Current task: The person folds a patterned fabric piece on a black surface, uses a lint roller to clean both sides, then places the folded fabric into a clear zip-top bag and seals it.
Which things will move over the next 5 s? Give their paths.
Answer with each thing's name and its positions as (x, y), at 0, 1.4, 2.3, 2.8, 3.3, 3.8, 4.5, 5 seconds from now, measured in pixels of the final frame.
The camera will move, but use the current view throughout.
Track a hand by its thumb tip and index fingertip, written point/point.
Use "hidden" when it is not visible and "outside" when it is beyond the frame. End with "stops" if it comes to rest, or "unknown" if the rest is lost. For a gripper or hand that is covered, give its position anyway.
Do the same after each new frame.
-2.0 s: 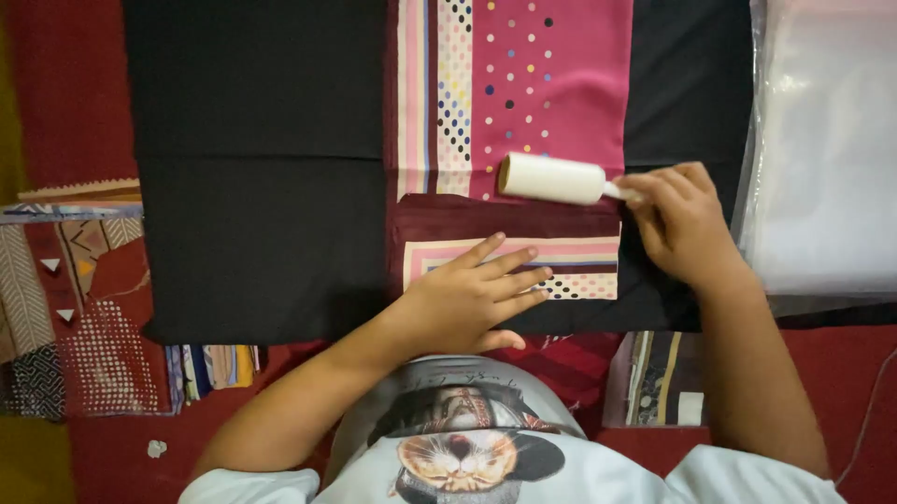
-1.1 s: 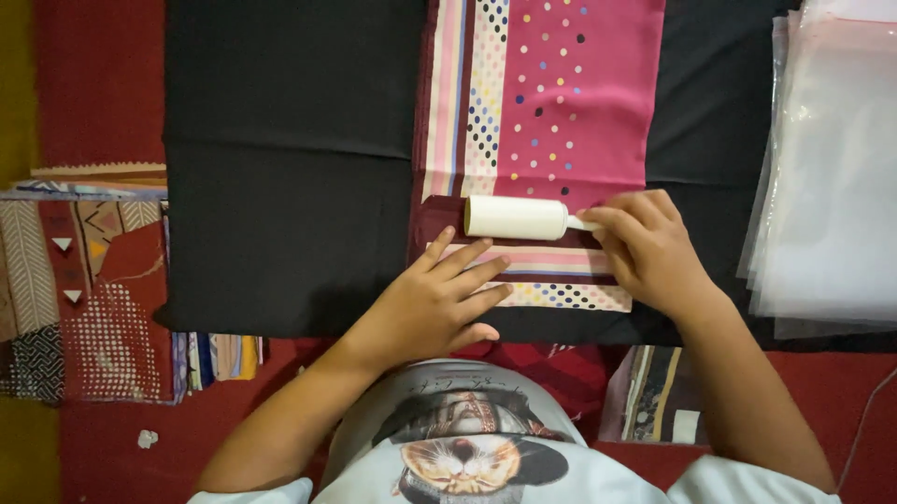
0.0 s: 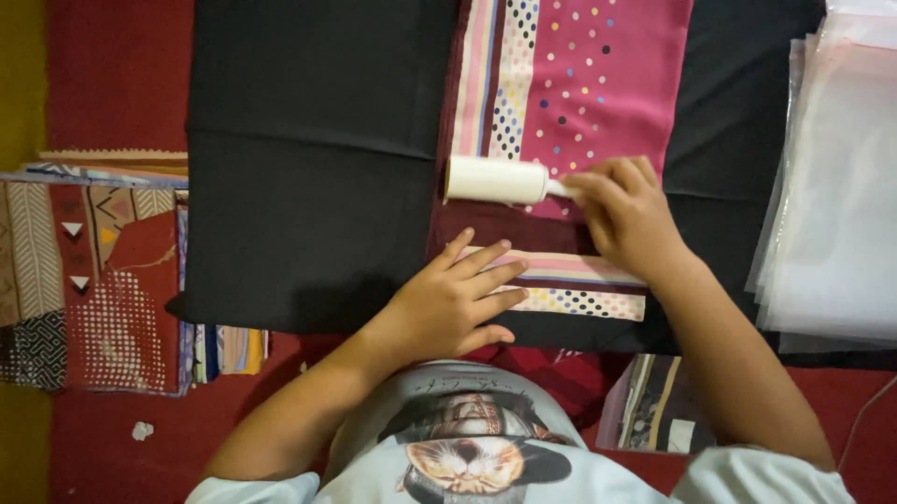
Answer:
pink polka-dot fabric with striped border: (556, 143) (556, 143) (568, 154) (575, 177) (561, 240) (552, 199) (548, 176) (548, 160)
white lint roller: (512, 182) (585, 42) (597, 364) (660, 422) outside (670, 285) (649, 149) (654, 61)
left hand: (516, 343)/(523, 293) (511, 338)/(523, 295) (451, 294)/(465, 287) (454, 322)/(473, 313) (444, 409)/(463, 396) (450, 254)/(462, 242) (455, 157)/(463, 152) (466, 78)/(461, 81)
right hand: (582, 196)/(567, 183) (636, 106)/(631, 74) (631, 305)/(641, 326) (652, 346)/(675, 366) (670, 413)/(704, 431) (666, 285)/(661, 266) (656, 183)/(676, 194) (668, 114)/(687, 120)

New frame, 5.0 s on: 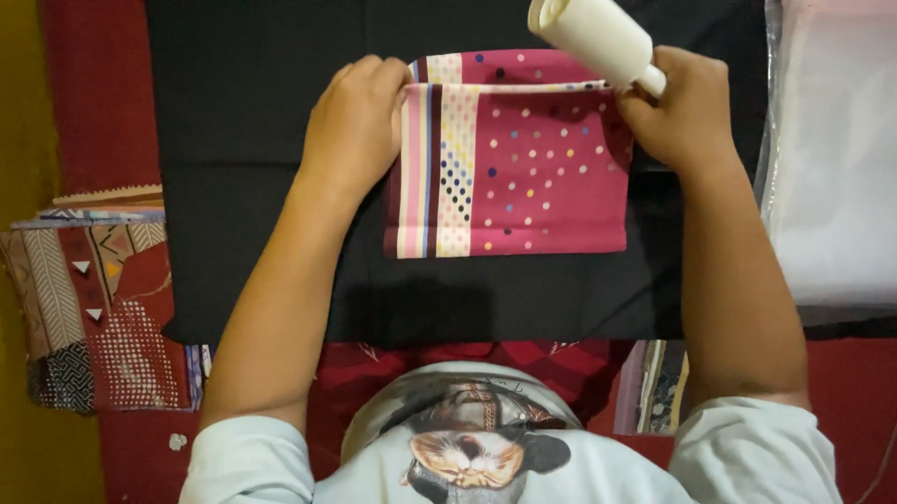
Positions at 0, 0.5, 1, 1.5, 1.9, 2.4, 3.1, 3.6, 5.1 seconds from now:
pink polka-dot fabric with striped border: (509, 157) (507, 146) (506, 142) (502, 144) (501, 141) (507, 210) stops
white lint roller: (607, 41) (594, 14) (632, 18) (636, 154) (667, 136) (688, 223) (537, 235) (667, 197) (535, 293)
left hand: (402, 89)/(399, 93) (409, 61)/(406, 24) (416, 70)/(410, 35) (414, 236)/(375, 189) (398, 220)/(369, 175) (409, 291)/(411, 264) (485, 215)/(484, 160) (507, 243)/(479, 155) (493, 305)/(468, 206)
right hand: (629, 93)/(650, 97) (616, 57)/(632, 54) (633, 74)/(650, 72) (615, 226)/(647, 236) (610, 218)/(641, 223) (613, 296)/(646, 300) (554, 315)/(555, 271) (648, 283)/(670, 242) (556, 372)/(550, 333)

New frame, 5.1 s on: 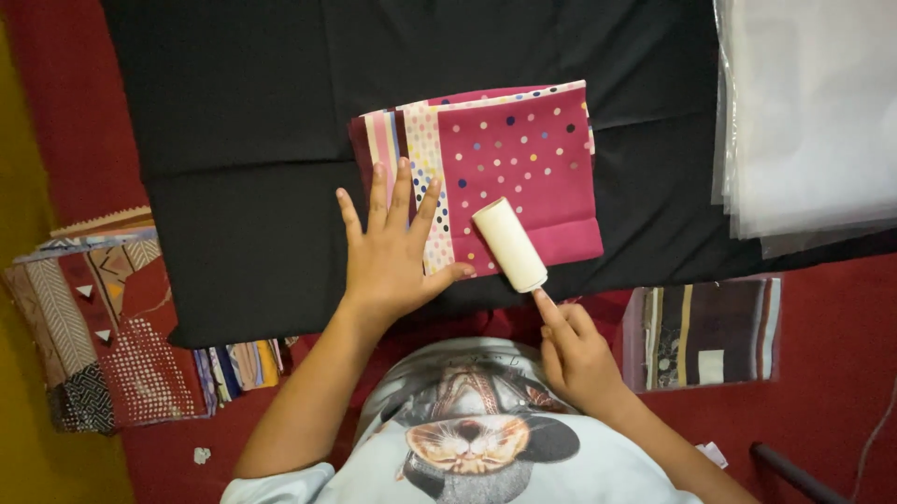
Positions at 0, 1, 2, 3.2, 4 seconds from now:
white lint roller: (517, 258) (517, 236) (449, 279) (428, 162) (485, 241)
left hand: (475, 273)/(438, 180) (412, 168)/(423, 145) (397, 160)/(411, 149) (499, 345)/(512, 295) (504, 343)/(515, 301)
right hand: (547, 331)/(536, 294) (547, 308)/(535, 272) (509, 334)/(482, 308) (499, 157)/(479, 147) (564, 235)/(542, 223)

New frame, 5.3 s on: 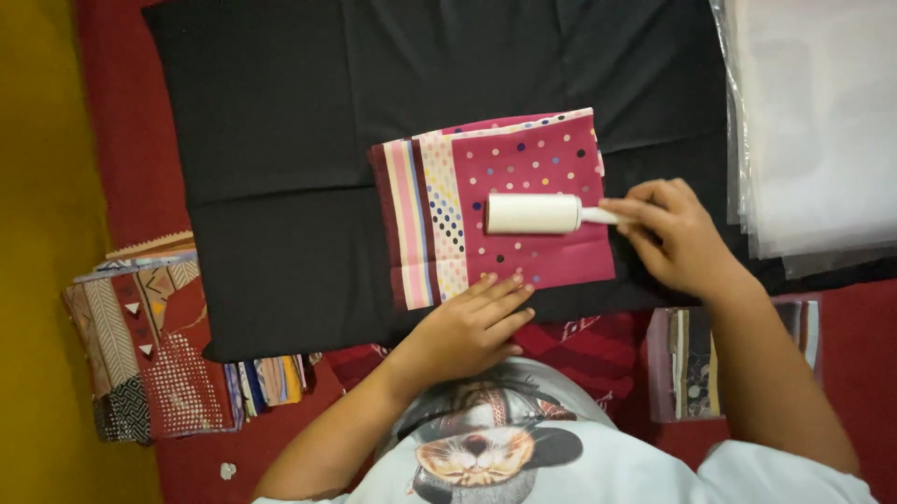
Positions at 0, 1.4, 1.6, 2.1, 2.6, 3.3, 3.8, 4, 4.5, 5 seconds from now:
pink polka-dot fabric with striped border: (492, 210) (492, 210) (492, 210) (492, 210) (492, 210) (493, 212) (575, 104) (515, 163) (500, 182) (482, 184)
white lint roller: (549, 214) (608, 131) (646, 99) (665, 147) (668, 155) stops
left hand: (520, 346)/(530, 314) (522, 346)/(531, 311) (524, 348)/(531, 312) (524, 337)/(534, 298) (420, 172)/(416, 109) (390, 159)/(389, 157) (384, 19)/(400, 11) (399, 89)/(418, 78) (409, 108)/(428, 100) (374, 144)/(398, 104)
right hand: (624, 223)/(603, 203) (672, 170)/(661, 140) (696, 165)/(694, 129) (672, 224)/(684, 211) (631, 193)/(637, 176) (582, 154)/(581, 144) (642, 163)/(675, 157) (508, 282)/(505, 272) (447, 302)/(443, 300) (483, 279)/(476, 269)

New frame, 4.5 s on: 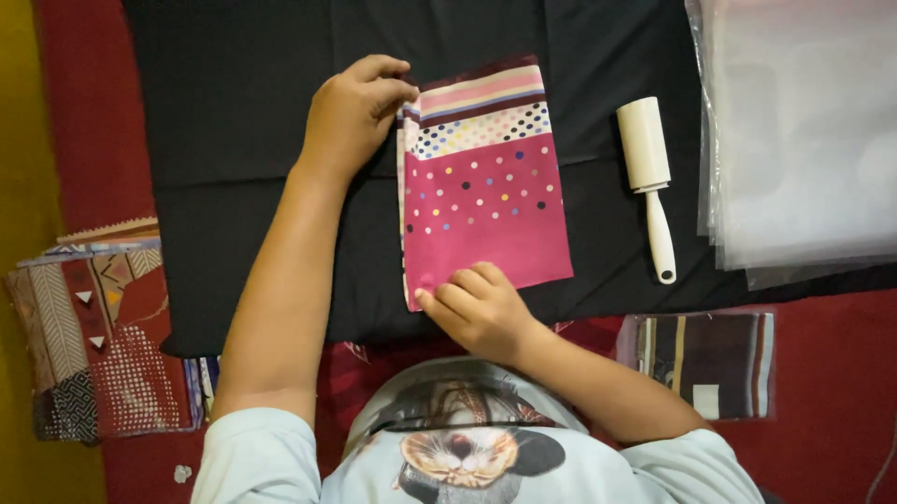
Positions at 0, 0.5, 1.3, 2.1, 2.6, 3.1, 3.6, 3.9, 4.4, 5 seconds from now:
pink polka-dot fabric with striped border: (484, 182) (464, 183) stops
white lint roller: (648, 165) (648, 165) (473, 140) (578, 89) (540, 170) (531, 274) (507, 197) (482, 229) (479, 298) (439, 201)
left hand: (395, 102)/(415, 95) (358, 136)/(383, 97) (434, 157)/(406, 100) (435, 155)/(404, 104) (425, 147)/(421, 94) (423, 147)/(419, 95) (419, 147)/(418, 98) (415, 145)/(418, 99) (414, 145)/(417, 100) (390, 127)/(398, 95)
right hand: (426, 300)/(422, 298) (464, 278)/(457, 268) (511, 224)/(510, 185) (605, 172)/(614, 133) (603, 203)/(588, 180) (602, 283)/(580, 273) (577, 220)/(558, 205) (550, 241)/(530, 230) (552, 293)/(531, 290) (509, 214)/(489, 202)

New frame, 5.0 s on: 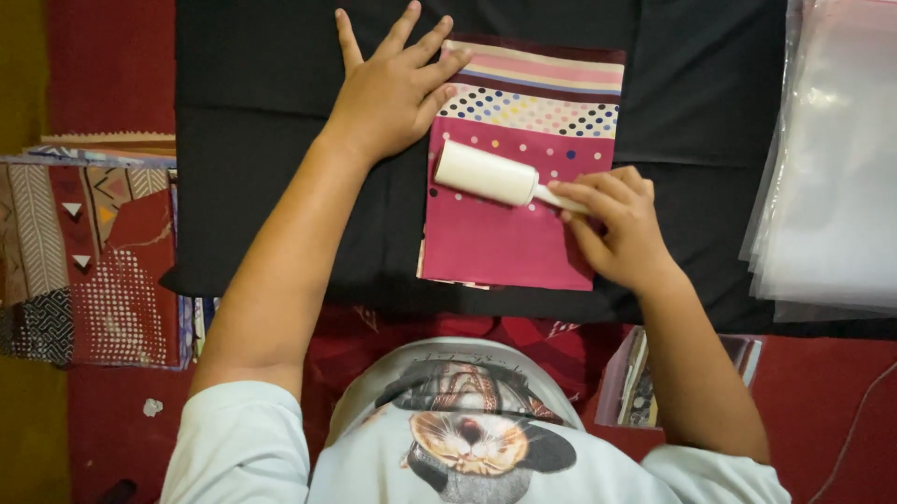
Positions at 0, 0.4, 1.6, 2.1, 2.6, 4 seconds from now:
white lint roller: (502, 179) (482, 269) (468, 299) (540, 205) (497, 185) (529, 155)
left hand: (456, 86)/(471, 51) (456, 86)/(471, 50) (460, 90)/(473, 56) (464, 267)/(448, 266) (481, 320)/(486, 268) (479, 317)/(482, 269)
right hand: (567, 207)/(550, 190) (552, 280)/(529, 268) (544, 300)/(516, 291) (607, 247)/(596, 214) (565, 196)/(547, 179) (592, 177)/(588, 155)

